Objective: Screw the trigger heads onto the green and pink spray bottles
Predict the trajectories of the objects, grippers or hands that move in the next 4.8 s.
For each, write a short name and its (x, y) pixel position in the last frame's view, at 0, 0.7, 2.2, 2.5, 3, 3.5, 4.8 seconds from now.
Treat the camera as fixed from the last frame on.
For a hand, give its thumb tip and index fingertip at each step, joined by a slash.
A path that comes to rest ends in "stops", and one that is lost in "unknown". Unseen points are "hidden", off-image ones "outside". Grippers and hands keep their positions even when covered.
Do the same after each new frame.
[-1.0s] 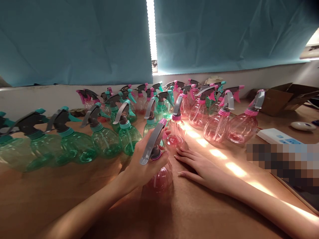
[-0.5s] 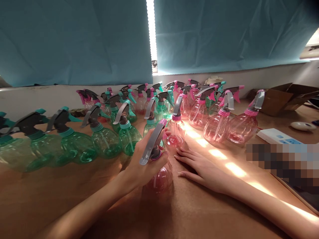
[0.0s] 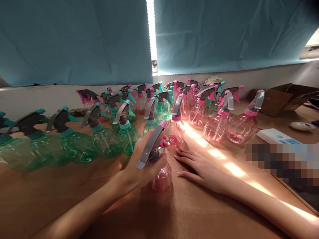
pink spray bottle with grey trigger head: (158, 167) (159, 166) (158, 166) (157, 167) (156, 169) (157, 168) (206, 136)
left hand: (164, 154)/(165, 146) (166, 150)/(168, 133) (165, 152)/(166, 143) (162, 155)/(164, 149) (164, 154)/(165, 147) (166, 153)/(169, 139) (217, 132)/(203, 111)

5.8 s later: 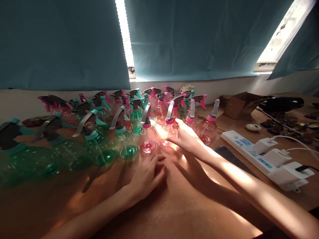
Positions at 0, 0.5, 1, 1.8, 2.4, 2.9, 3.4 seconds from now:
pink spray bottle with grey trigger head: (190, 123) (190, 123) (188, 127) (166, 174) (116, 205) (110, 205) (119, 190)
left hand: (164, 167)/(166, 161) (166, 152)/(167, 144) (168, 159)/(171, 152) (175, 176)/(163, 147) (115, 183)/(119, 172) (115, 183)/(108, 187) (125, 171)/(129, 161)
right hand: (166, 138)/(167, 121) (197, 126)/(201, 123) (180, 125)/(189, 118) (157, 188)/(161, 166) outside/(116, 198) (151, 188)/(151, 175) (147, 190)/(144, 172)

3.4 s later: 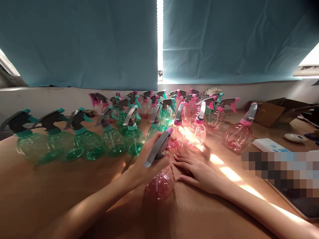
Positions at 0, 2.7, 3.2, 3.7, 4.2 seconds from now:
left hand: (167, 155)/(170, 147) (169, 160)/(178, 146) (171, 161)/(179, 138) (171, 162)/(179, 144) (170, 161)/(179, 140)

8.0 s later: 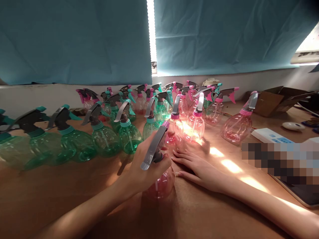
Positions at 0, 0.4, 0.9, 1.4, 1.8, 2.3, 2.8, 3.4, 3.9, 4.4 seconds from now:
pink spray bottle with grey trigger head: (159, 170) (159, 170) (160, 170) (160, 170) (159, 170) (159, 171) (161, 169) (195, 155) (234, 137) (221, 122)
right hand: (178, 176)/(170, 160) (178, 176)/(170, 159) (178, 176)/(171, 160) (178, 176)/(170, 160) (178, 176)/(171, 160) (178, 177)/(171, 160) (181, 184)/(172, 160) (201, 180)/(195, 151) (228, 146)/(221, 132) (215, 125)/(217, 113)

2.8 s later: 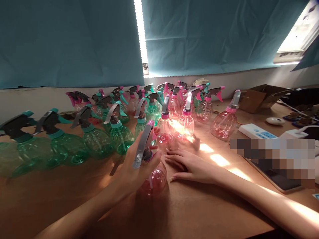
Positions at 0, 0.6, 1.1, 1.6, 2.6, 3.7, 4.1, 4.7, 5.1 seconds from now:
pink spray bottle with grey trigger head: (150, 167) (183, 153) (219, 134) (209, 121) (205, 119) stops
pink spray bottle with grey trigger head: (227, 119) (227, 119) (227, 119) (227, 119) (227, 116) (194, 159) (150, 179) (142, 177) (143, 171)
left hand: (160, 150)/(159, 131) (201, 143)/(189, 125) (223, 142)/(211, 122) (203, 157)/(206, 147) (210, 156)/(212, 149) (204, 156)/(191, 129) (161, 157)/(157, 150) (146, 157)/(144, 160) (149, 153)/(147, 153)
right hand: (172, 182)/(164, 159) (188, 176)/(183, 149) (214, 143)/(208, 130) (203, 123)/(206, 112) (227, 115)/(234, 113) (194, 157)/(192, 146) (140, 199)/(149, 180) (165, 177)/(160, 159) (166, 177)/(160, 159)

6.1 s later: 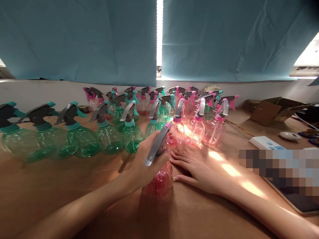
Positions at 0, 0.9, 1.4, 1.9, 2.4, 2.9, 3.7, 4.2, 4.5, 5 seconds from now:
left hand: (167, 149)/(168, 149) (167, 149)/(167, 149) (162, 154)/(162, 154) (162, 152)/(163, 153) (166, 150)/(164, 150) (167, 149)/(165, 149) (167, 149)/(167, 148) (164, 150)/(169, 148) (164, 152)/(164, 153) (166, 148)/(163, 148)

